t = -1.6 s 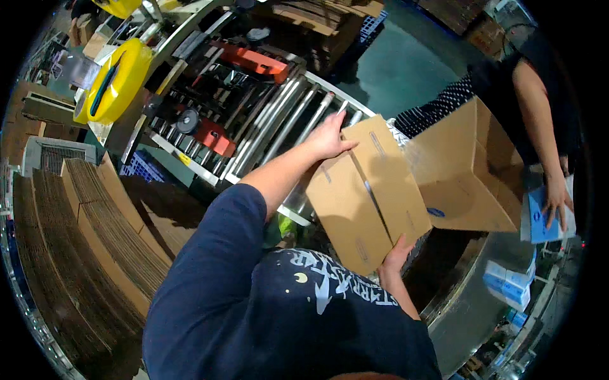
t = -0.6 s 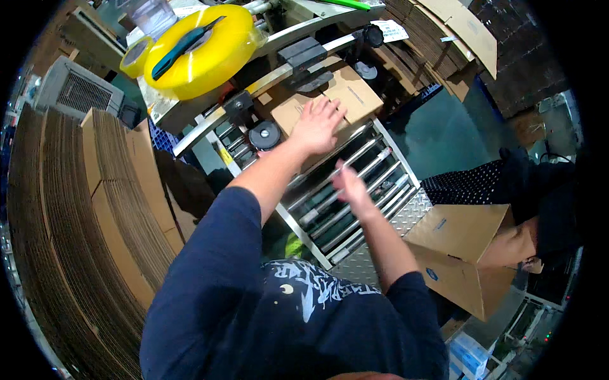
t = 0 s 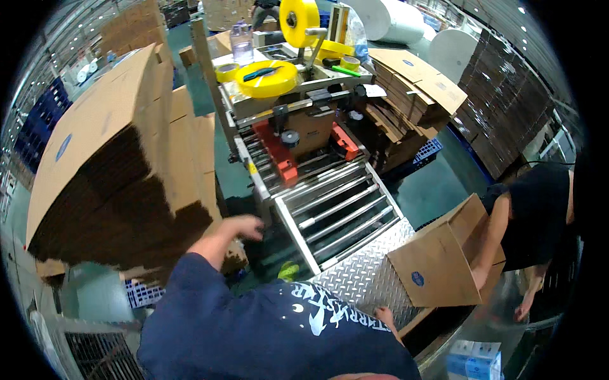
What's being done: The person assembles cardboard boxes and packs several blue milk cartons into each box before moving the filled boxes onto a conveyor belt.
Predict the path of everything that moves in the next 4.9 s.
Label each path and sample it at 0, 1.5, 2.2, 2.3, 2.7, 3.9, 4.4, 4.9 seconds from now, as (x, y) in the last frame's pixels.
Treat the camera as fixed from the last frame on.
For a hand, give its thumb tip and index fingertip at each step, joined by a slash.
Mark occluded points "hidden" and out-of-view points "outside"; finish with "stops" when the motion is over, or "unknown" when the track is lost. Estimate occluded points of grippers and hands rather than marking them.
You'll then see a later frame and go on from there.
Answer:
brown cardboard box: (84, 133) (402, 220) (426, 284) (423, 280) (423, 275) (455, 332) (411, 332) (423, 336)
left hand: (260, 243)/(261, 231) (421, 45)/(407, 64) (387, 200)/(428, 163) (384, 271)/(419, 247) (346, 281)/(391, 279) (383, 354)/(394, 347) (338, 294)/(361, 271) (351, 311)/(359, 277)
right hand: (374, 310)/(376, 310) (390, 372)/(424, 323) (474, 330)/(476, 321) (447, 310)/(462, 294) (428, 298)/(433, 281) (447, 335)/(469, 314) (398, 378)/(417, 378) (413, 371)/(430, 356)

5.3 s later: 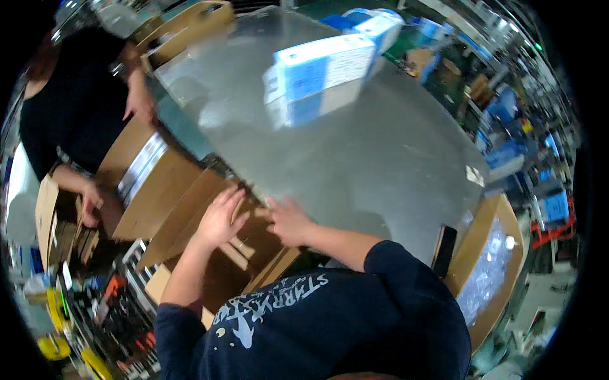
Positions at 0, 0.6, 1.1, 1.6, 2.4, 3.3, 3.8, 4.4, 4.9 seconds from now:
blue and white carton: (322, 66) (304, 77) (288, 95) (276, 122) (276, 122) (276, 122) (254, 157) (247, 158) (166, 278)
blue and white carton: (379, 30) (379, 30) (379, 30) (343, 56) (298, 98) (309, 113) (302, 153) (317, 141) (192, 308)
blue and white carton: hidden hidden (361, 24) (361, 24) (361, 24) (332, 67) (336, 132) (366, 153) (220, 329)
left hand: (246, 215)/(240, 192) (285, 191)/(280, 169) (280, 189)/(280, 179) (275, 189)/(275, 173) (277, 189)/(269, 164) (277, 190)/(272, 167) (259, 169)/(256, 159) (267, 222)/(264, 180) (152, 283)/(153, 254)
right hand: (283, 238)/(274, 229) (309, 81)/(294, 51) (308, 101)/(280, 99) (341, 57)/(339, 37) (337, 138)/(326, 106) (361, 76)/(365, 51) (349, 138)/(352, 124) (357, 201)/(365, 164) (248, 329)/(225, 298)

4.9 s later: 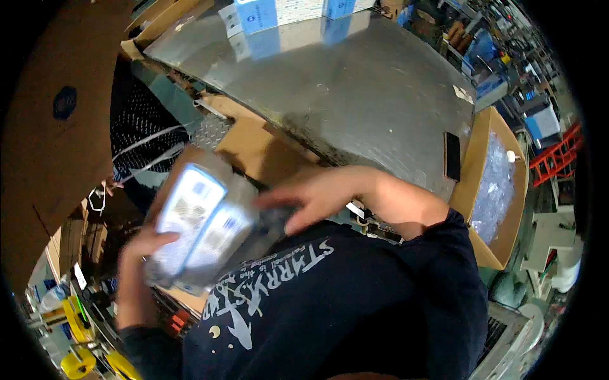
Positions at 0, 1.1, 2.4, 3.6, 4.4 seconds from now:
brown cardboard box: (238, 190) (220, 180) (224, 186) stops
blue and white carton: (186, 220) (207, 192) (236, 179) (230, 188) hidden
blue and white carton: (219, 237) (233, 154) stops
blue and white carton: (257, 239) (245, 168) stops
blue and white carton: (276, 11) (276, 11) (276, 11) (230, 32) (274, 46)
left hand: (170, 235)/(168, 209) (262, 191)/(259, 194) (250, 185)/(247, 187) (236, 199)/(225, 193) (274, 47)/(256, 43)
right hand: (288, 231)/(257, 205) (463, 147)/(466, 150) (311, 134)/(299, 118) (259, 34)/(256, 16) (326, 25)/(320, 21)

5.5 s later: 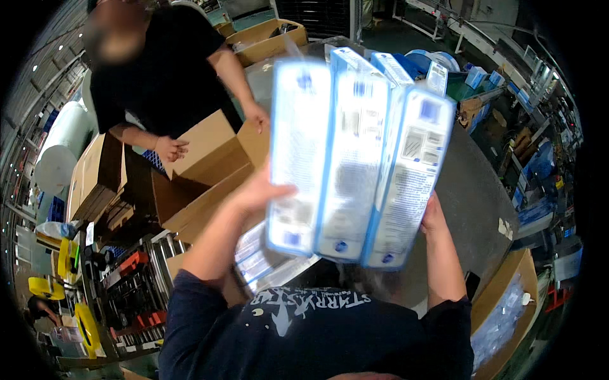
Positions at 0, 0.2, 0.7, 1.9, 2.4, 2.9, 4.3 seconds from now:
brown cardboard box: (238, 261) (238, 261) (240, 270) (224, 281) (150, 284) (123, 284) hidden
blue and white carton: (298, 157) (177, 172) (253, 231) hidden hidden hidden hidden
blue and white carton: (354, 166) (238, 203) (268, 254) hidden hidden hidden hidden
blue and white carton: (409, 180) (283, 269) (281, 279) hidden hidden hidden hidden
left hand: (295, 190)/(287, 151) (156, 214)/(180, 187) (199, 281)/(188, 274) (196, 270)/(193, 259) (150, 276)/(139, 267) (145, 290)/(131, 282) unknown
right hand: (420, 189)/(402, 182) (342, 303)/(323, 277) (313, 268)/(319, 242) (273, 260)/(279, 240) (176, 261)/(181, 242) (140, 266)/(144, 251) (317, 272)/(316, 268)

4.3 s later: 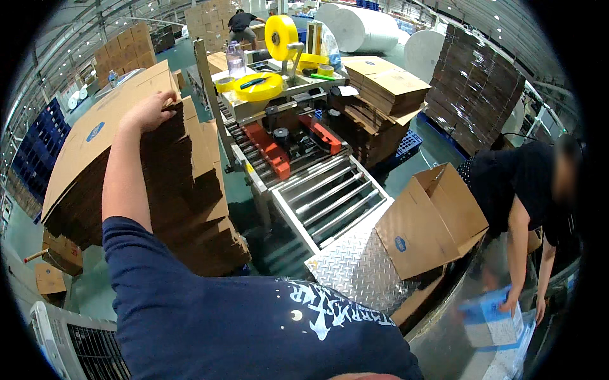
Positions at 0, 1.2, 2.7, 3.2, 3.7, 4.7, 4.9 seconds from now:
brown cardboard box: (103, 128) (385, 243) (396, 262) (357, 210) (403, 242) (392, 281) (394, 273)
left hand: (167, 115)/(170, 97) (390, 190)/(379, 155) (334, 249)/(330, 255) (355, 237)/(368, 240) (351, 276)/(363, 274) (342, 255)/(353, 241) (403, 282)/(418, 277)
right hand: (360, 315)/(360, 314) (407, 313)/(411, 289) (459, 298)/(452, 299) (430, 256)/(428, 249) (424, 274)/(438, 254) (408, 320)/(414, 311) (397, 324)/(403, 316)

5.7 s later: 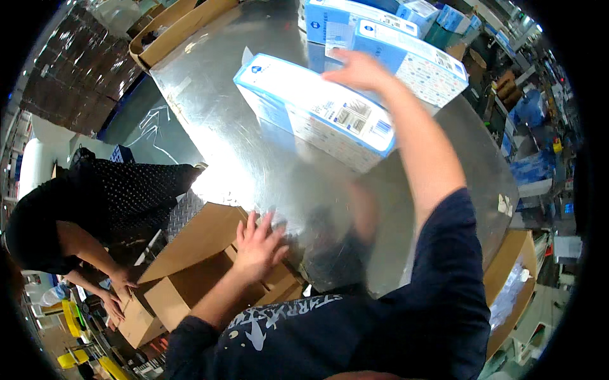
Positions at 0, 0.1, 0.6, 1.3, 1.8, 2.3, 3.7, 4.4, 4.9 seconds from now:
blue and white carton: (314, 109) (314, 109) (314, 109) (265, 167) (247, 194) (112, 269) (239, 272) stops
blue and white carton: (414, 62) (411, 65) (349, 59) (315, 146) (327, 183) (186, 311) (248, 278) stops
blue and white carton: (350, 21) (350, 21) (350, 21) (360, 127) (417, 195) (204, 371) hidden hidden hidden
blue and white carton: hidden hidden (410, 26) (410, 26) (410, 26) hidden (335, 123) (317, 179) (301, 167)
blue and white carton: hidden hidden hidden hidden hidden hidden (400, 35) (360, 36) (403, 169)
left hand: (286, 253)/(285, 228) (293, 235)/(291, 208) (304, 229)/(301, 201) (258, 174)/(266, 162) (256, 243)/(257, 183) (107, 326)/(105, 260) (279, 190)/(271, 165) (280, 170)/(272, 147) (276, 164)/(273, 142)
right hand: (331, 78)/(339, 49) (387, 65)/(402, 43) (356, 66)/(359, 36) (369, 149)/(373, 106) (399, 230)/(400, 171) (287, 335)/(274, 304) (368, 184)/(363, 155) (331, 56)/(339, 43) (427, 201)/(422, 175)

